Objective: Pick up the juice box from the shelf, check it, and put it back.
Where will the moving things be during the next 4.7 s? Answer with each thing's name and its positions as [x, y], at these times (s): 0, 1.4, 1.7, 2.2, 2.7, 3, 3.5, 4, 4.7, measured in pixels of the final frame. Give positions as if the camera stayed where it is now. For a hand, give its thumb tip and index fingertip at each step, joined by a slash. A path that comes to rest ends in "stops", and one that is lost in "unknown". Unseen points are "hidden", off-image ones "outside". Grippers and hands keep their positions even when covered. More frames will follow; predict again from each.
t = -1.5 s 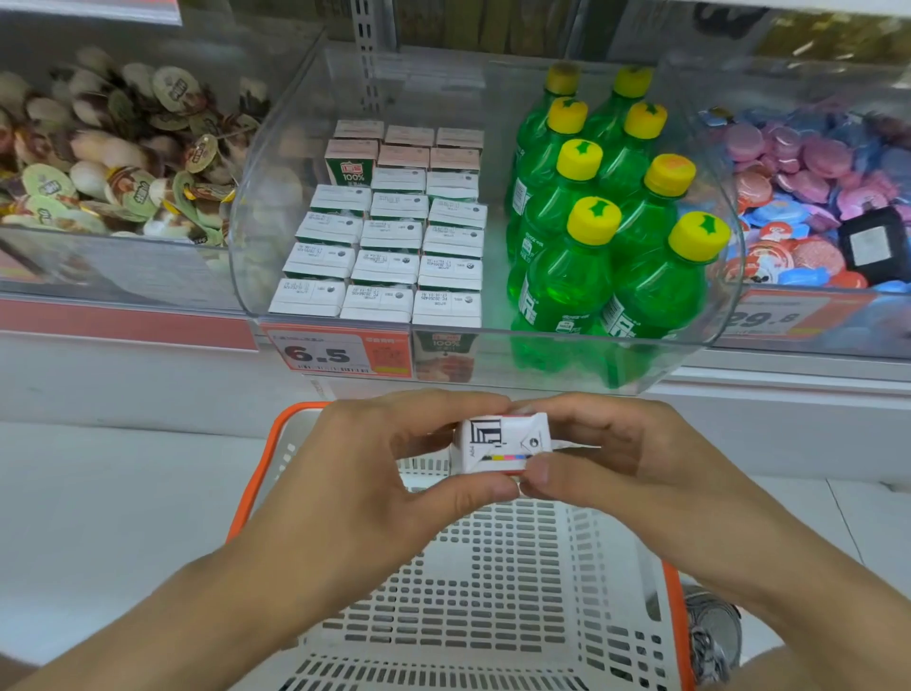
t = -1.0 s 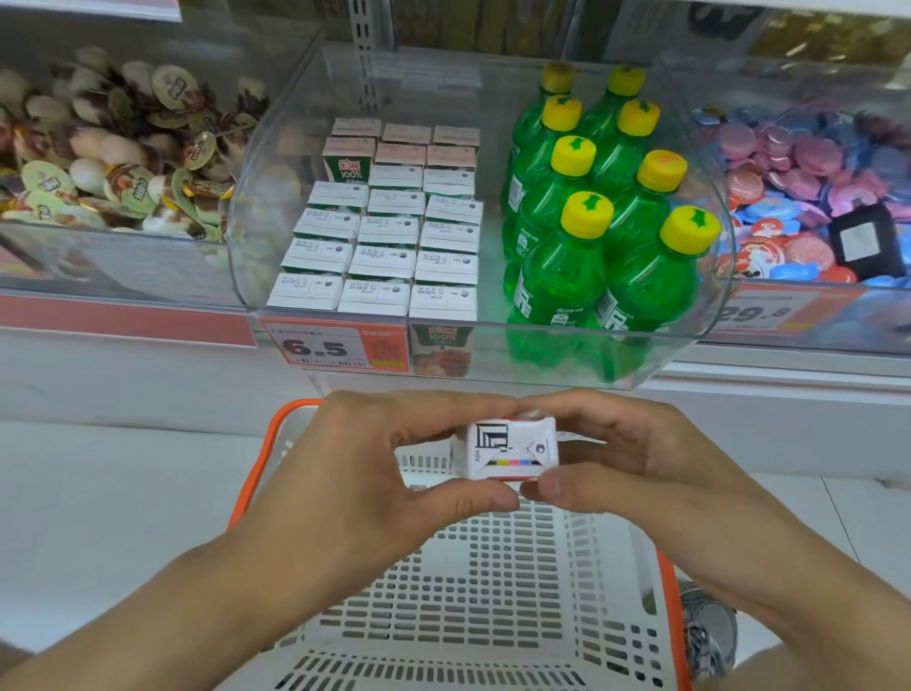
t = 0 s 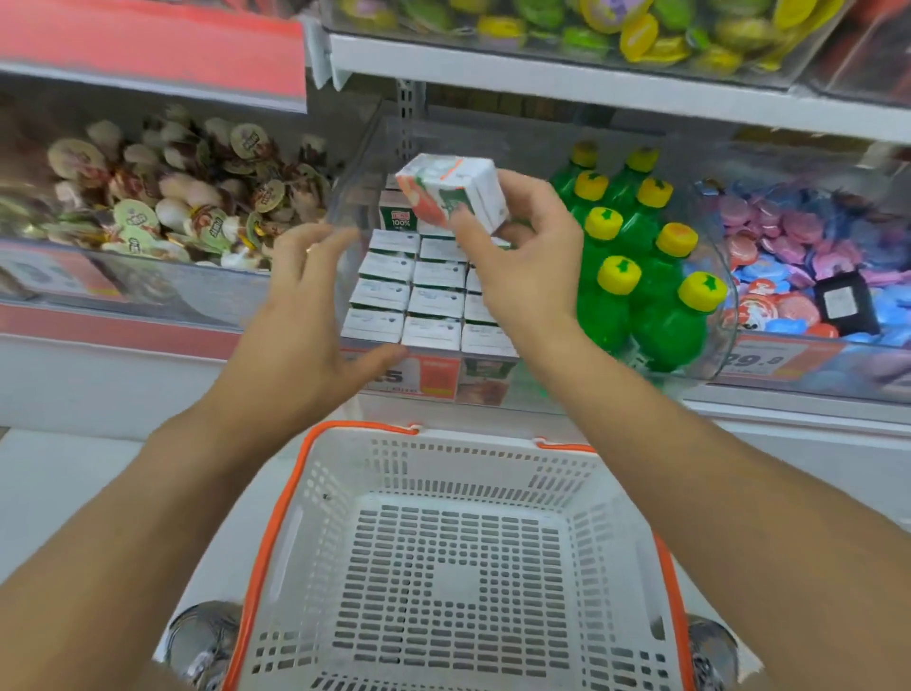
small apple juice box: [453, 194] [398, 222] stops
small apple juice box: [397, 211] [396, 198] [395, 201] [402, 174] [515, 338] [559, 429] [587, 450] [569, 448] [551, 430]
left hand: [406, 355]/[351, 237] [414, 346]/[346, 219] [416, 348]/[345, 220] [415, 343]/[343, 210] [491, 318]/[454, 247] [580, 453]/[581, 401] [592, 484]/[584, 424] [566, 489]/[561, 425] [578, 464]/[548, 404]
right hand: [460, 219]/[482, 190] [395, 206]/[397, 188] [392, 208]/[398, 191] [407, 167]/[406, 146] [547, 249]/[500, 261] [584, 402]/[550, 384] [563, 444]/[558, 427] [599, 441]/[565, 423] [556, 462]/[554, 406]

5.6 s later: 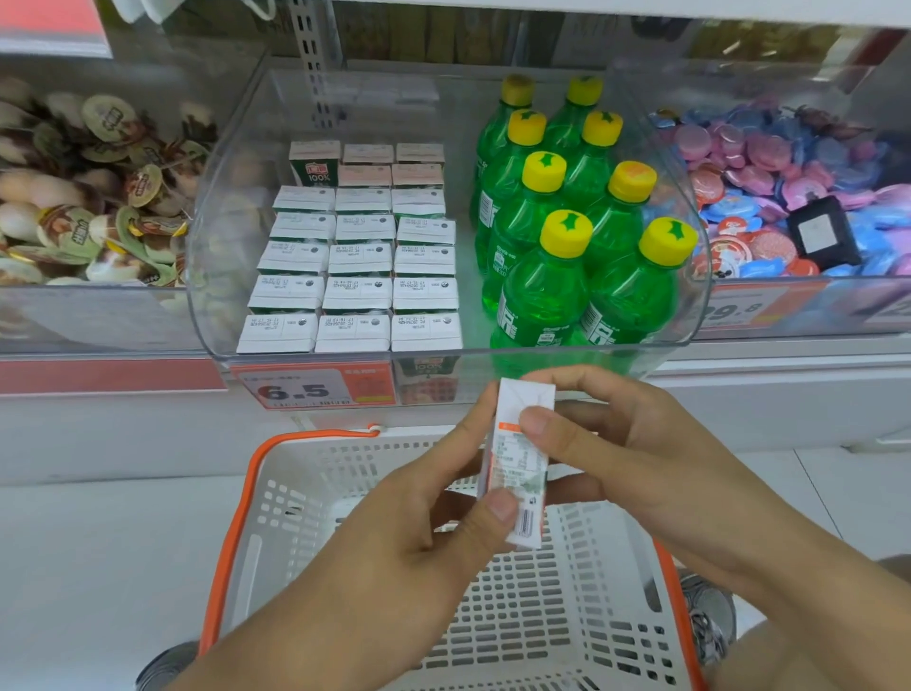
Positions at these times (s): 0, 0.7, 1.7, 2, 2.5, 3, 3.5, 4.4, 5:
small apple juice box: [518, 462] [517, 449] [503, 435] [512, 448] [495, 464] [508, 467] [494, 456] [496, 463] [524, 463]
left hand: [519, 499]/[524, 378] [513, 513]/[533, 393] [473, 447]/[513, 411] [481, 455]/[523, 411] [545, 494]/[535, 418] [494, 476]/[522, 432] [478, 461]/[498, 424] [487, 462]/[495, 435] [466, 443]/[494, 444]
right hand: [532, 427]/[511, 395] [516, 487]/[513, 385] [548, 476]/[521, 354] [534, 437]/[528, 371] [520, 453]/[512, 402] [525, 454]/[499, 373] [510, 495]/[492, 369] [478, 595]/[475, 377] [534, 408]/[523, 379]

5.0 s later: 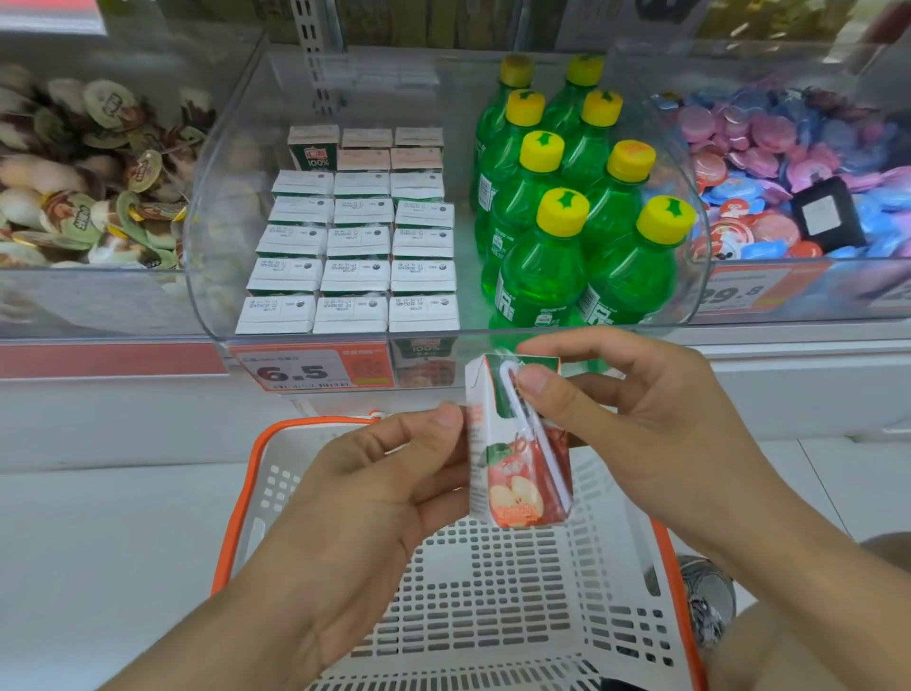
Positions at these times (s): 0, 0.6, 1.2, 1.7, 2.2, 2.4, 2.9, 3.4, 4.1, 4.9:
small apple juice box: [518, 440] [513, 453] [474, 432] [476, 426] [479, 422] [484, 425] [476, 416] [469, 348] [284, 100] [304, 153]
left hand: [461, 420]/[490, 424] [477, 432]/[497, 445] [443, 415]/[464, 423] [480, 445]/[455, 382] [505, 502]/[480, 397] [526, 482]/[488, 387] [497, 459]/[483, 394] [428, 378]/[443, 325] [336, 343]/[191, 220] [337, 348]/[198, 214]
right hand: [527, 383]/[518, 357] [515, 397]/[508, 368] [500, 494]/[492, 365] [501, 500]/[485, 364] [513, 419]/[483, 378] [512, 414]/[482, 391] [516, 372]/[483, 429] [512, 413]/[504, 346] [301, 128]/[322, 72] [310, 140]/[313, 111]

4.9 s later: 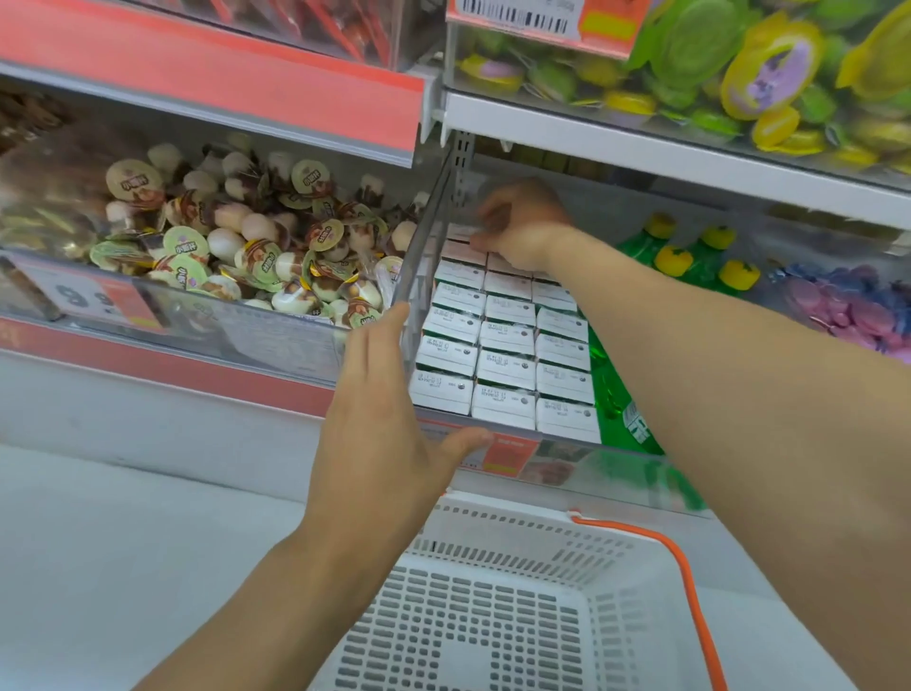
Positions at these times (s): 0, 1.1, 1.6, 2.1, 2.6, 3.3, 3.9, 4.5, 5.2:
small apple juice box: [463, 232] [485, 225] [538, 350] [649, 639] [646, 593] [636, 634] [635, 640] [613, 599] [603, 579]
left hand: [499, 440]/[418, 304] [494, 430]/[421, 306] [534, 372]/[468, 286] [687, 646]/[685, 558] [679, 641]/[644, 527] outside/[635, 556] outside/[648, 560] [614, 638]/[640, 561] [596, 615]/[626, 554]
right hand: [471, 243]/[475, 219] [472, 241]/[477, 205] [597, 342]/[583, 290] [678, 511]/[631, 504] [657, 531]/[621, 523] [661, 634]/[602, 552] [650, 588]/[621, 555] [644, 594]/[614, 575] [629, 587]/[608, 547]

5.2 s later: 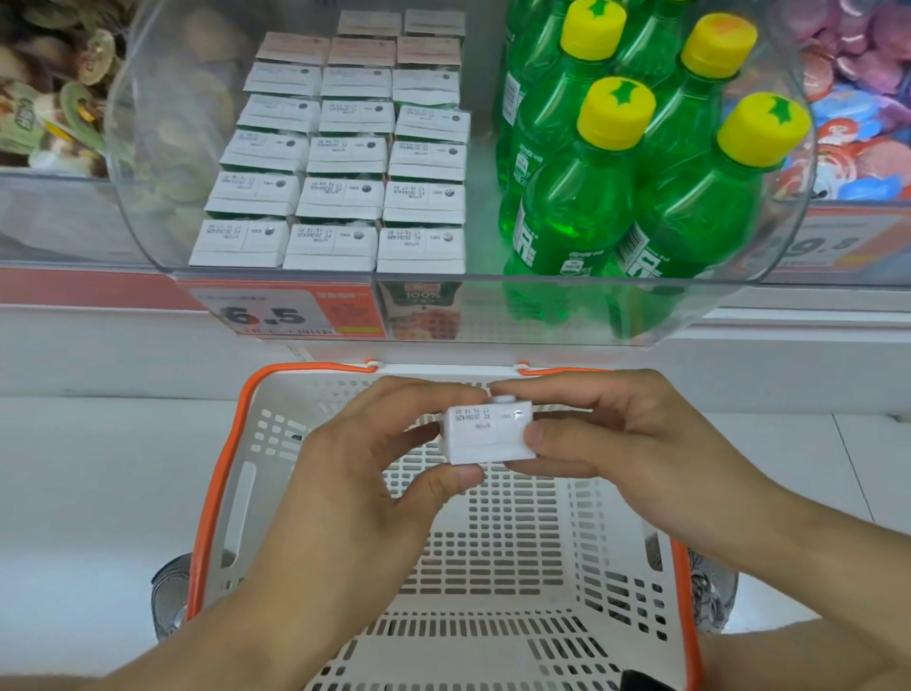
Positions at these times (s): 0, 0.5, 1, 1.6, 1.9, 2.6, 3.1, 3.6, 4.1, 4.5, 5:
small apple juice box: [488, 433] [486, 421] [503, 457] [498, 455] [506, 453] [498, 496] [506, 469] [496, 455] [517, 470] [506, 448] [500, 445]
left hand: [476, 473]/[496, 404] [479, 460]/[489, 392] [483, 466]/[484, 375] [479, 466]/[471, 381] [504, 517]/[483, 385] [522, 495]/[523, 435] [500, 456]/[518, 427] [476, 439]/[508, 425] [481, 443]/[510, 450] [481, 435]/[495, 426] [469, 429]/[490, 419]
right hand: [522, 436]/[491, 398] [511, 472]/[487, 404] [527, 408]/[510, 387] [520, 516]/[475, 403] [536, 489]/[488, 398] [512, 461]/[529, 424] [511, 484]/[522, 404] [518, 541]/[497, 379] [509, 504]/[510, 400] [510, 467]/[508, 371] [519, 507]/[500, 354]

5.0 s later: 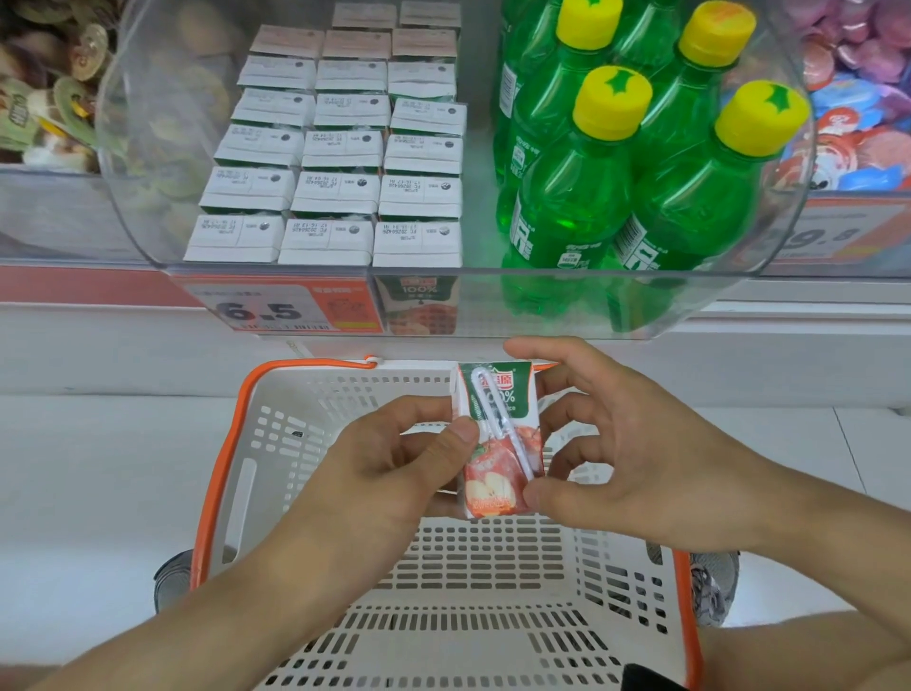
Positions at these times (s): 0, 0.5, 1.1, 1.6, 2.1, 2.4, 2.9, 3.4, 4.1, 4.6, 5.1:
small apple juice box: [498, 439] [495, 427] [507, 416] [501, 419] [490, 413] [491, 384] [472, 350] outside [272, 2] outside outside
left hand: [467, 423]/[488, 413] [467, 416]/[488, 423] [530, 476]/[522, 356] [509, 454]/[496, 385] [492, 452]/[471, 391] [486, 411]/[433, 366] [461, 341]/[434, 260] [257, 267]/[115, 72] [267, 261]/[99, 50] [272, 261]/[96, 54] [273, 257]/[83, 43]
right hand: [518, 500]/[498, 348] [518, 513]/[494, 331] [532, 412]/[496, 397] [535, 440]/[501, 394] [524, 431]/[512, 344] [542, 445]/[515, 343] [553, 421]/[515, 345] outside outside [284, 163]/[289, 142] [335, 266]/[327, 223]

